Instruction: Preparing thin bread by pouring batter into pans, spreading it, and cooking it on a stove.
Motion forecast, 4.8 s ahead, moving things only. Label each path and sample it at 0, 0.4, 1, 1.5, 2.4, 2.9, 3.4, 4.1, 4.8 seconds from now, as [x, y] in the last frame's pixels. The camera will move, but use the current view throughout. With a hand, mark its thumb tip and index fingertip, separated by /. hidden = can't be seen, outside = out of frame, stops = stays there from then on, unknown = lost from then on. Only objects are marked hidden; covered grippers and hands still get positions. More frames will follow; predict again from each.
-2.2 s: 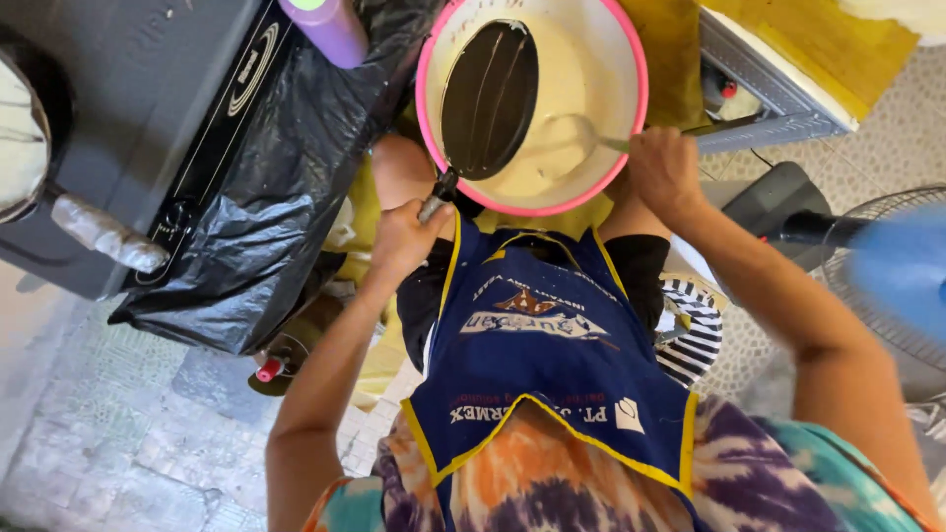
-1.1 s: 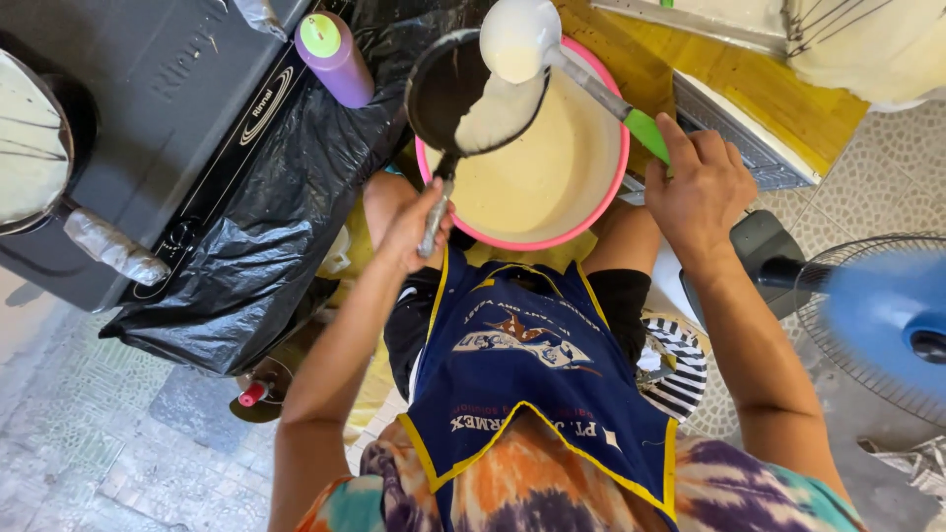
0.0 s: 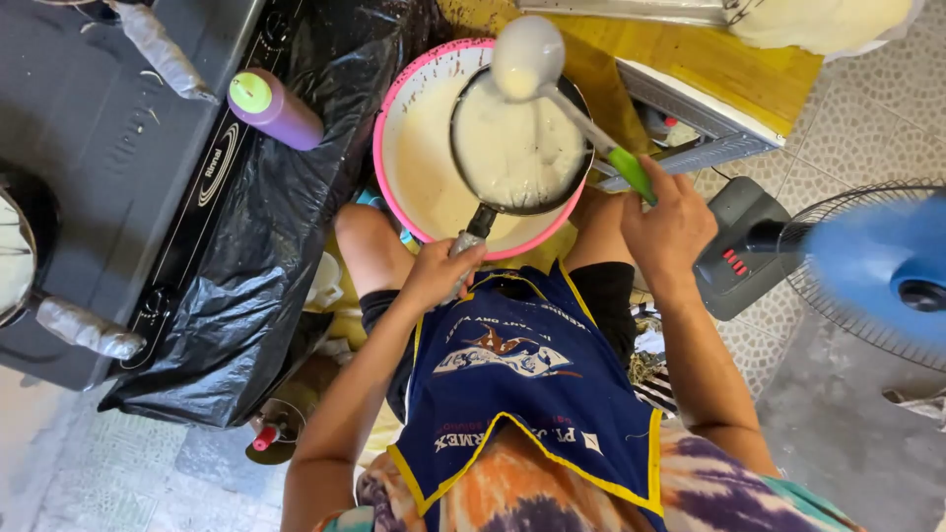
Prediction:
black frying pan with wrapped handle: [520, 140] [493, 131] [465, 162] [455, 154] outside outside stops
black frying pan with wrapped handle: [12, 254] [12, 254] [12, 254] [12, 254] [14, 135] [627, 23] outside outside [203, 237]
ladle with green handle: [582, 121] [607, 127] [545, 221] [529, 229] [559, 233] stops
purple squeeze bottle with green cap: [276, 109] [276, 109] [276, 109] [276, 109] [276, 109] [276, 109] [276, 109] [276, 109] [347, 94]
thin crepe with chocolate lines: [12, 254] [12, 254] [12, 254] [12, 254] outside [624, 21] [802, 17] stops
left hand: [486, 246]/[476, 264] [464, 236]/[460, 254] [396, 241]/[397, 245] [411, 244]/[412, 249] [69, 321]/[105, 325] [36, 369]/[65, 365] [283, 226]/[202, 212] [530, 209]/[503, 155] [293, 358]/[306, 378]
right hand: [636, 195]/[645, 158] [664, 199]/[674, 168] [567, 242]/[561, 226] [498, 253]/[507, 232] [146, 218]/[127, 235] [640, 189]/[615, 157] [742, 117]/[792, 79] [520, 142]/[471, 167] [338, 110]/[343, 96]

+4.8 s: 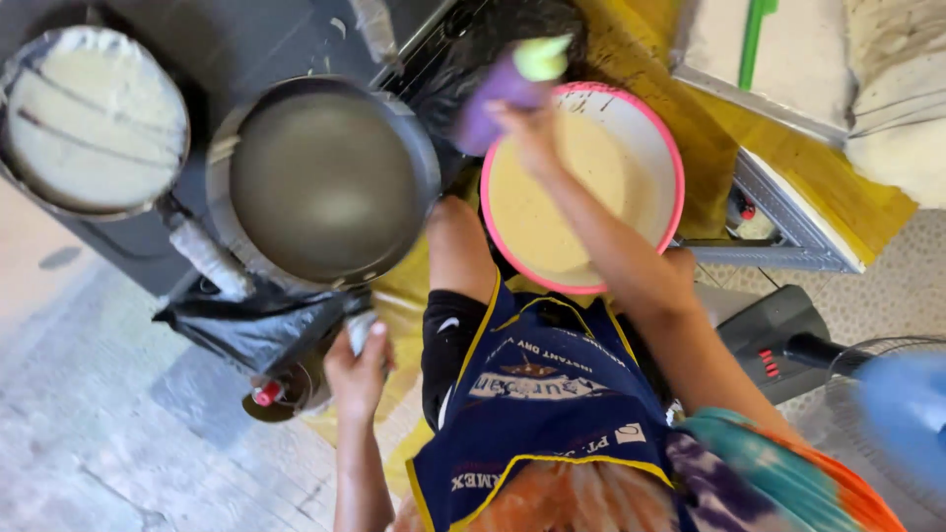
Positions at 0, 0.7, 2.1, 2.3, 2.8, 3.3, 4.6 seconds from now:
black frying pan with wrapped handle: [322, 180] [624, 220] [569, 200] [573, 185] [583, 171] [564, 140] [668, 197]
ladle with green handle: [633, 283] [633, 283] [627, 258] [670, 239] [653, 219] [667, 159] [709, 209]
purple squeeze bottle with green cap: [507, 95] [703, 276] [423, 110] stops
left hand: [377, 324]/[381, 346] [568, 297]/[549, 305] [509, 280]/[495, 291] [510, 258]/[479, 259] [521, 231]/[504, 246] [508, 214]/[506, 239] [582, 272]/[565, 286]
right hand: [488, 106]/[498, 94] [667, 288]/[698, 269] [660, 275]/[657, 277] [717, 267]/[713, 260] [731, 275]/[730, 248] [738, 235]/[744, 200] [759, 293]/[781, 261]

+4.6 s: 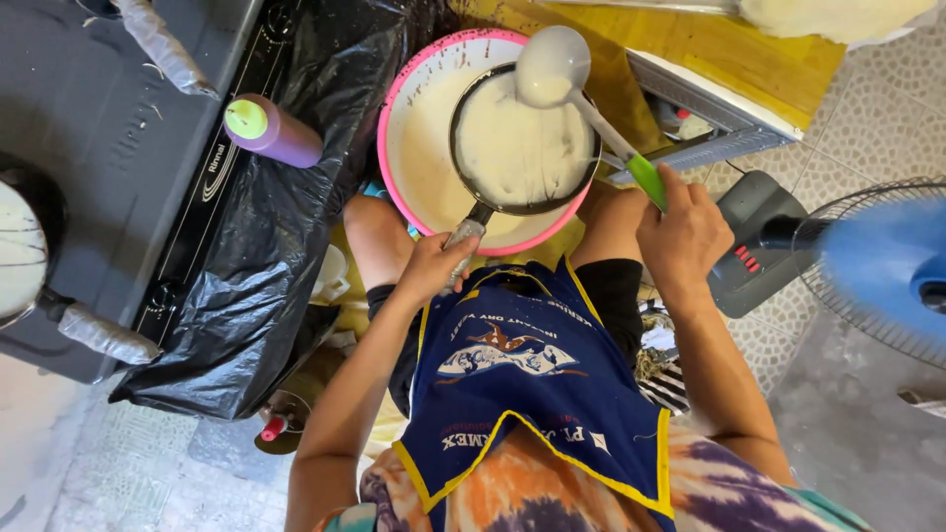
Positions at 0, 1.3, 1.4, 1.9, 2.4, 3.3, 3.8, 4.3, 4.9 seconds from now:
black frying pan with wrapped handle: [525, 139] [464, 127] [449, 137] outside outside outside stops
black frying pan with wrapped handle: [160, 44] [160, 44] [160, 44] outside outside outside outside outside outside
ladle with green handle: [603, 129] [535, 217] [564, 222] stops
left hand: [477, 240]/[470, 257] [429, 229]/[410, 222] [439, 230]/[423, 226] [320, 122]/[347, 162] [109, 35]/[149, 52] [175, 164]/[206, 212] [496, 138]/[480, 88] outside outside
right hand: [655, 205]/[663, 165] [493, 193]/[521, 198] [386, 121]/[420, 126] outside [554, 50]/[513, 36] [721, 111]/[784, 78] [746, 33]/[706, 51] outside outside

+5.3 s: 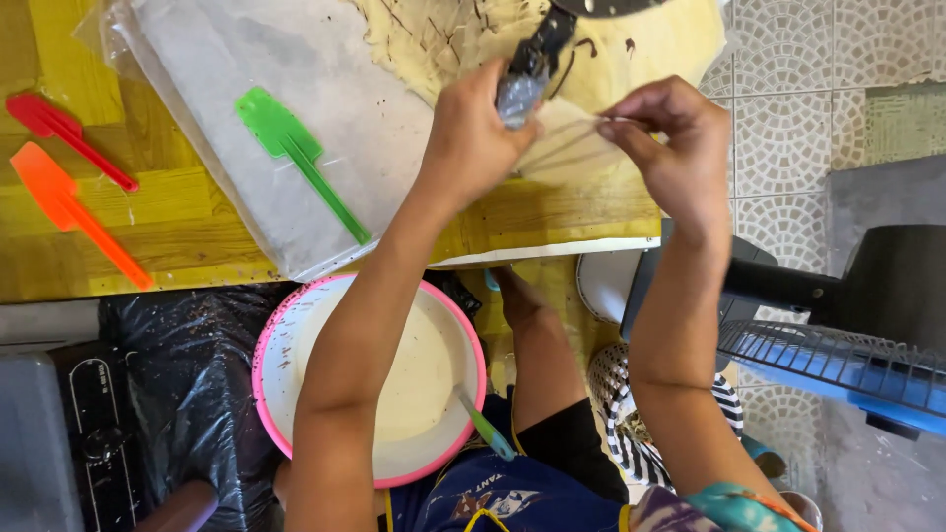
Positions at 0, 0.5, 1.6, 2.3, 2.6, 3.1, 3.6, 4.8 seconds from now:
black frying pan with wrapped handle: [591, 6] [502, 20] outside [360, 462] [304, 486] outside [275, 506] [314, 464]
ladle with green handle: [482, 423] [482, 423] [482, 423] [482, 423] [482, 423] [482, 423] [482, 423] [440, 420]
purple squeeze bottle with green cap: [180, 510] [180, 510] [168, 494] [446, 483] [415, 485] [158, 494] [140, 522] [140, 522]
thin crepe with chocolate lines: [579, 133] [574, 88] hidden [567, 177] stops
left hand: [540, 119]/[530, 78] [537, 55]/[510, 24] outside outside outside outside outside outside
right hand: [601, 121]/[617, 110] [633, 50]/[637, 29] outside/[148, 501] [430, 527]/[424, 457] [397, 528]/[409, 460] outside/[130, 504] [293, 483]/[297, 477] [506, 399]/[506, 400]

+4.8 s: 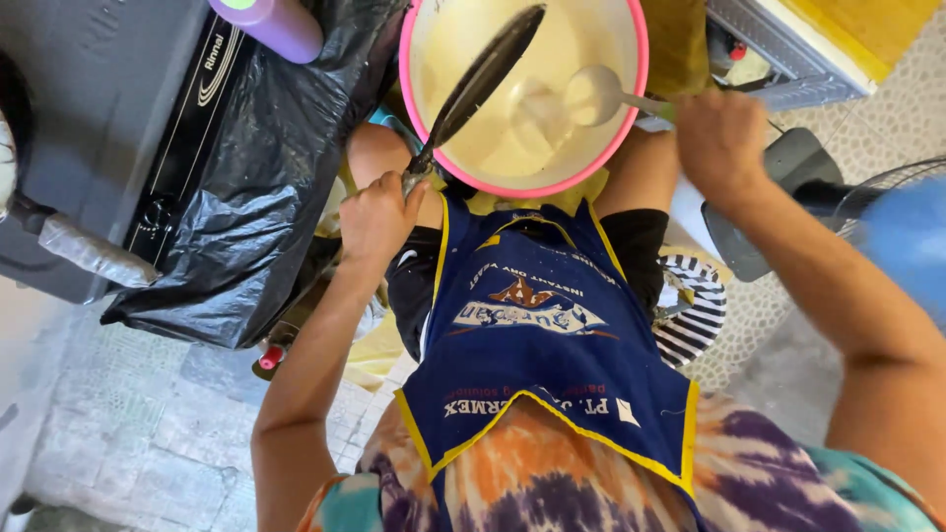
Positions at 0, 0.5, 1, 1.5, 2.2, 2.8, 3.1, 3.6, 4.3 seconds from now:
black frying pan with wrapped handle: [6, 163] [6, 163] [6, 163] [6, 163] [6, 163] [6, 163] [6, 163] [6, 163] outside
black frying pan with wrapped handle: [485, 77] [496, 44] [451, 10] outside [582, 55] [587, 56] [510, 55] [537, 71] outside
ladle with green handle: [639, 102] [596, 84] outside [593, 63] [695, 46] [687, 41] [632, 106] [573, 169] hidden
left hand: [427, 185]/[393, 197] [447, 142]/[434, 175] [423, 136]/[432, 167] [503, 124]/[508, 153] [527, 177]/[507, 199] [521, 187]/[503, 204] [441, 167]/[420, 171] [427, 168]/[426, 174] [327, 154]/[331, 161]
right hand: [704, 121]/[695, 128] [680, 131]/[684, 88] [681, 74]/[680, 25] [678, 138]/[674, 94] [722, 138]/[747, 97] [719, 123]/[749, 87] [666, 148]/[679, 127] [595, 175]/[602, 178] [35, 238]/[84, 235]

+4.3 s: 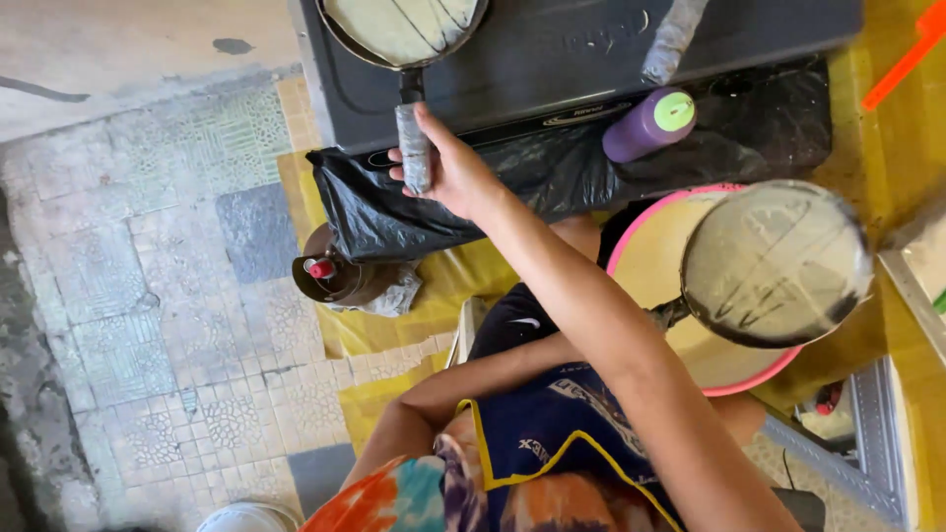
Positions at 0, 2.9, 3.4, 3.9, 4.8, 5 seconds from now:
black frying pan with wrapped handle: [402, 18] outside outside outside outside outside
black frying pan with wrapped handle: [776, 263] outside stops
thin crepe with chocolate lines: [402, 18] hidden hidden outside outside outside
left hand: [588, 237]/[580, 240] outside outside outside outside outside
right hand: [411, 117]/[405, 127] outside unknown

